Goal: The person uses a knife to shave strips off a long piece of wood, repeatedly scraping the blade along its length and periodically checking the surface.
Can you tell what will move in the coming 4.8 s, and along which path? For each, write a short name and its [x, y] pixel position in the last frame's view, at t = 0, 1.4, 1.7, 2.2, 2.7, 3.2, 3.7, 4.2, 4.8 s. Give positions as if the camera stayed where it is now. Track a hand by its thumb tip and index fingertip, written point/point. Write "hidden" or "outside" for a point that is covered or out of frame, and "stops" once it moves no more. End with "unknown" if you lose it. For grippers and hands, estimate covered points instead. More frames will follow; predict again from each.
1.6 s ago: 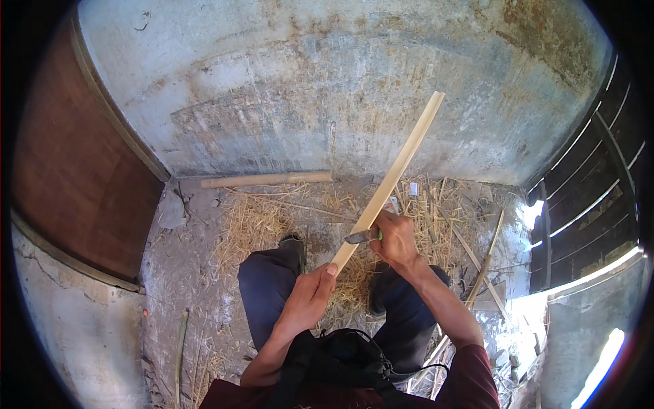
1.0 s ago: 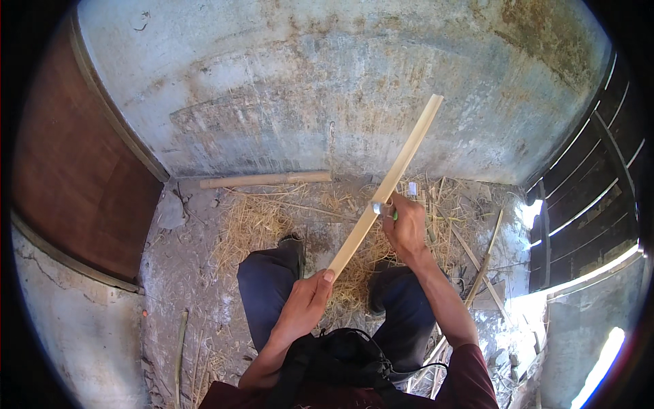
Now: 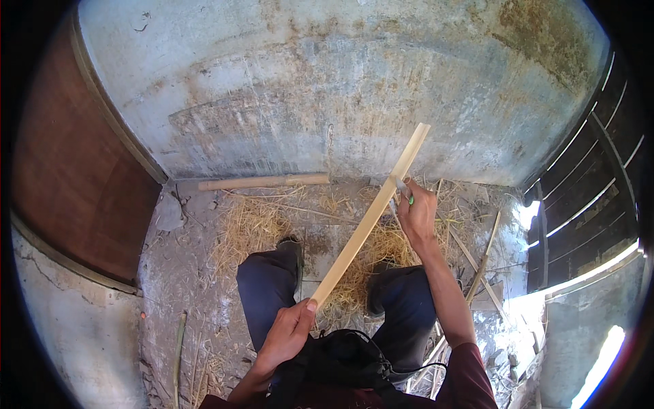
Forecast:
long flat bamboo strip: [344, 259] [334, 271] [334, 270] [332, 270] [328, 266] [329, 268] [319, 264] [324, 261] [352, 223]
green-handled knife: [405, 190] [408, 181] [407, 180] [423, 180] [436, 173] [434, 171] [438, 173] [378, 198] [349, 246]
left hand: [311, 302]/[311, 319] [299, 315]/[296, 331] [299, 315]/[296, 333] [293, 313]/[290, 327] [292, 307]/[289, 320] [293, 309]/[289, 322] [284, 308]/[284, 322] [290, 304]/[290, 320] [316, 273]/[315, 286]
right hand: [407, 195]/[405, 189] [416, 188]/[417, 184] [418, 184]/[417, 180] [419, 184]/[416, 183] [411, 177]/[404, 175] [409, 177]/[406, 179] [419, 179]/[420, 176] [381, 201]/[393, 188] [352, 253]/[364, 235]

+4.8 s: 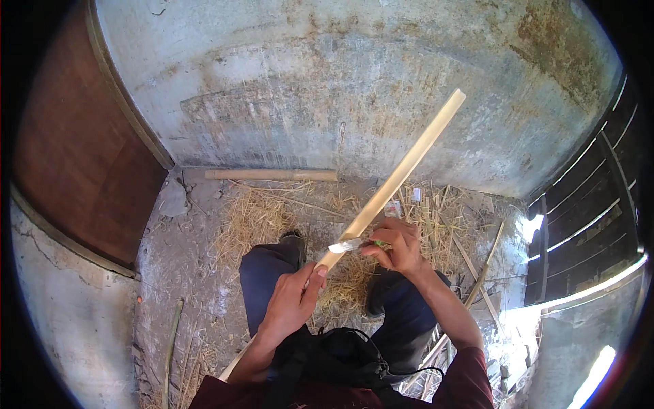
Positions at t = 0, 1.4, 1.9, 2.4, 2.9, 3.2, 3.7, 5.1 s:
long flat bamboo strip: [362, 222] [367, 212] [365, 215] [366, 214] [361, 214] [352, 229] [344, 238] [330, 267]
green-handled knife: [357, 244] [363, 230] [360, 237] [357, 239] [354, 235] [364, 218] [368, 214] [411, 178]
left hand: [322, 269]/[320, 283] [338, 262]/[334, 278] [334, 264]/[331, 287] [349, 268]/[342, 267] [346, 268]/[339, 268] [340, 276]/[335, 274] [334, 281]/[329, 277] [314, 311]/[310, 311]
right hand: [359, 252]/[373, 235] [361, 243]/[375, 234] [360, 245]/[376, 236] [359, 248]/[372, 239] [356, 243]/[370, 239] [366, 225]/[379, 225] [370, 220]/[383, 221] [412, 182]/[421, 191]

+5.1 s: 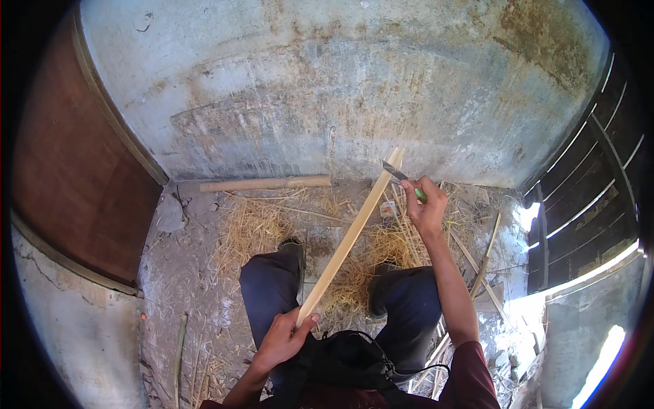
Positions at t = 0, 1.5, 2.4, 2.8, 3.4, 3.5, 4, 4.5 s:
long flat bamboo strip: [329, 272] [310, 262] [330, 264] [312, 260] [311, 272] [309, 271] [321, 250] [352, 224]
green-handled knife: [403, 178] [416, 197] [407, 192] [425, 186] [433, 183] [431, 185] [399, 210] [355, 241]
left hand: [317, 316]/[312, 316] [296, 306]/[287, 309] [323, 298]/[299, 279] [270, 311]/[242, 276] [269, 311]/[268, 314] [270, 306]/[268, 309] [284, 284]/[278, 289] [318, 279]/[305, 282]
right hand: [404, 182]/[414, 190] [413, 198]/[425, 191] [389, 194]/[378, 199] [407, 185]/[396, 189] [423, 175]/[408, 180] [425, 174]/[412, 180] [414, 194]/[417, 190] [358, 250]/[370, 238]

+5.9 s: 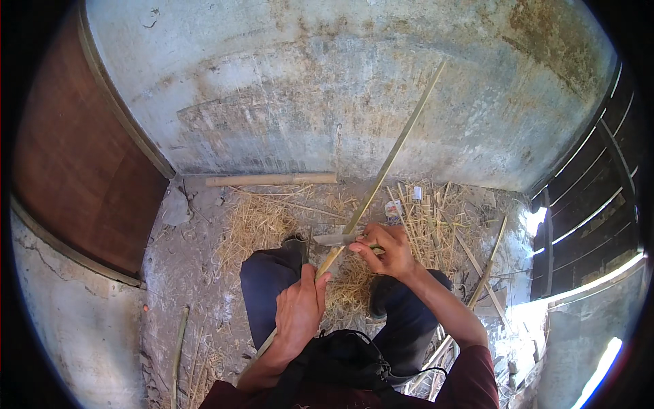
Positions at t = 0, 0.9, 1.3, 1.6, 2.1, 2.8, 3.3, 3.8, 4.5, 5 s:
long flat bamboo strip: [354, 222] [343, 229] [337, 231] [337, 233] [332, 243] [324, 274] [316, 280] [305, 257] [338, 233] [342, 219]
green-handled knife: [347, 239] [358, 218] [357, 216] [365, 213] [378, 201] [418, 173] [438, 173] [422, 174] [361, 224] [348, 238]
left hand: [327, 275]/[314, 278] [318, 277]/[306, 280] [312, 279]/[300, 281] [308, 281]/[299, 284] [304, 290]/[293, 293] [290, 320]/[278, 322] [275, 329]/[268, 331] [274, 299]/[273, 313] [305, 263]/[309, 290] [321, 267]/[313, 273]
right hand: [351, 247]/[364, 244] [360, 223]/[378, 228] [358, 222]/[374, 225] [362, 216]/[374, 220] [374, 202]/[387, 206] [420, 176]/[430, 187] [439, 174]/[447, 185] [419, 184]/[428, 178] [364, 233]/[373, 221] [354, 247]/[361, 236]

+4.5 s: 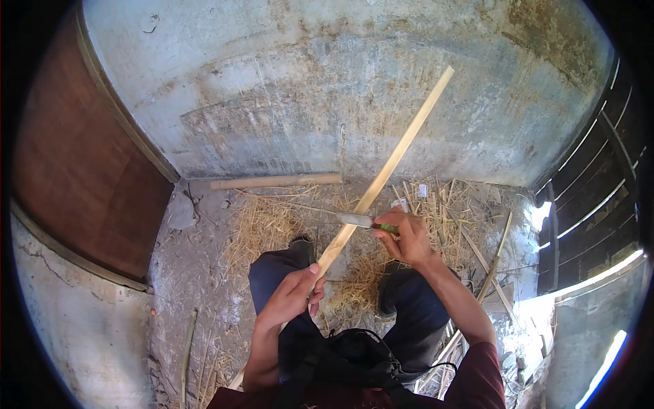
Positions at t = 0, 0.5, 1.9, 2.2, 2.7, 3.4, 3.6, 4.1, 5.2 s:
long flat bamboo strip: [346, 232] [350, 218] [361, 228] [357, 236] [351, 245] [359, 221] [360, 221] [353, 232] [352, 235]
green-handled knife: [369, 223] [357, 237] [373, 215] [386, 209] [390, 199] [356, 236] [358, 234] [364, 222] [382, 200]
left hand: [315, 263]/[319, 289] [331, 266]/[323, 272] [340, 278]/[331, 278] [334, 287]/[326, 288] [328, 297]/[319, 299] [330, 280]/[326, 282] [331, 280]/[326, 284] [329, 283]/[323, 287] [320, 293]/[315, 297]
right hand: [373, 232]/[381, 219] [363, 246]/[369, 234] [373, 228]/[382, 227] [383, 214]/[394, 217] [388, 205]/[399, 209] [362, 243]/[375, 240] [363, 241]/[375, 238] [370, 227]/[382, 227] [383, 206]/[395, 210]

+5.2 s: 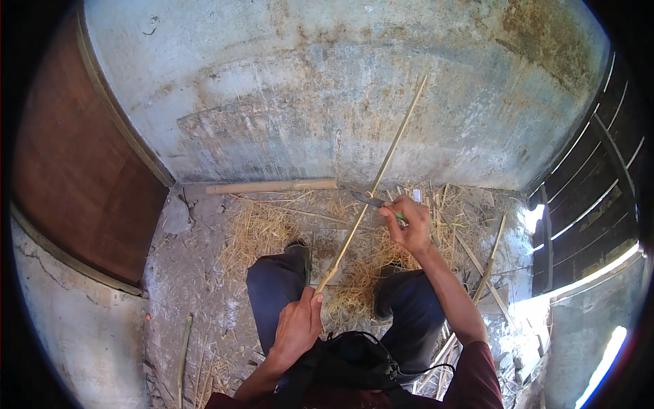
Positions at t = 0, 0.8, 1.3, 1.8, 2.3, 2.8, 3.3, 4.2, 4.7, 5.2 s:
long flat bamboo strip: [348, 238] [345, 260] [342, 267] [347, 260] [338, 250] [348, 250] [363, 233] [343, 257] [346, 285] [335, 264]
green-handled knife: [377, 203] [408, 177] [420, 171] [403, 190] [382, 213] [356, 241] [351, 247] [385, 202] [436, 158] hidden
left hand: [318, 296]/[313, 300] [309, 313]/[302, 317] [300, 323]/[295, 326] [301, 318]/[298, 320] [301, 300]/[302, 319] [318, 296]/[312, 308] [323, 286]/[322, 309] [305, 311]/[308, 331] [301, 336]/[303, 352] [301, 317]/[301, 328]
right hand: [379, 210]/[390, 213] [409, 184]/[417, 191] [422, 172]/[430, 180] [447, 154]/[449, 165] [420, 196]/[424, 192] [365, 252]/[371, 243] [359, 255]/[367, 251] [387, 207]/[395, 211] [435, 158]/[442, 167] [447, 178]/[450, 176]

